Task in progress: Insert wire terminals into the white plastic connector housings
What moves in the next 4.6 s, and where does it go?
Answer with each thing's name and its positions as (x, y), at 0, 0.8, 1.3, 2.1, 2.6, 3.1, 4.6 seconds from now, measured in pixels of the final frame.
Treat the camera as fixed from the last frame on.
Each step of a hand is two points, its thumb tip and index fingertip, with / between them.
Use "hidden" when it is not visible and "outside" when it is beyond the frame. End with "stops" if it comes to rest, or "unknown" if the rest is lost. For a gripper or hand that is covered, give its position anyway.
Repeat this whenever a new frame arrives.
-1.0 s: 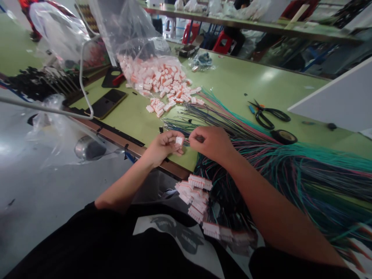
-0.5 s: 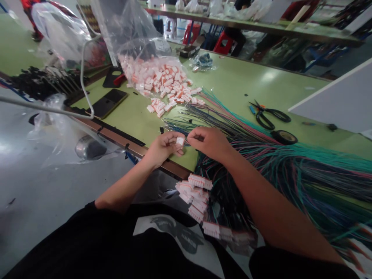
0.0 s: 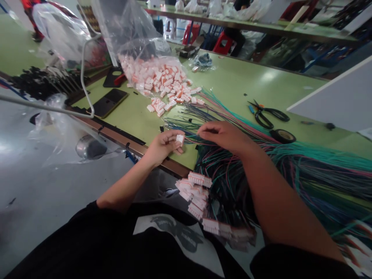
white connector housing with wires: (180, 139) (208, 98) (245, 102) (237, 101) (235, 100) (243, 101) (259, 98)
black tape roll: (282, 136) (282, 136) (282, 136) (281, 134) (236, 119) (240, 121) (248, 122)
left hand: (183, 143)/(184, 135) (219, 120)/(212, 129) (237, 122)/(234, 132) (222, 120)/(221, 119) (221, 120)/(221, 118) (223, 123)/(224, 121) (232, 119)/(233, 114)
right hand: (196, 133)/(194, 136) (204, 117)/(204, 132) (244, 102)/(237, 99) (275, 130)/(277, 136) (230, 123)/(230, 129) (233, 122)/(231, 128) (246, 101)/(242, 106)

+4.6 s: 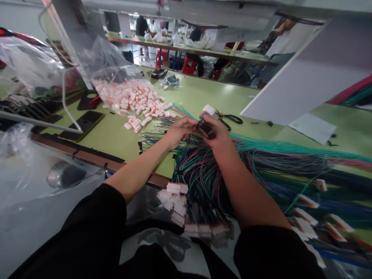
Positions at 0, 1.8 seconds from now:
white connector housing with wires: (209, 110) (172, 115)
black tape roll: (205, 129) (191, 127)
left hand: (195, 127)/(193, 123) (182, 120)/(182, 127)
right hand: (201, 113)/(200, 117) (183, 132)/(181, 137)

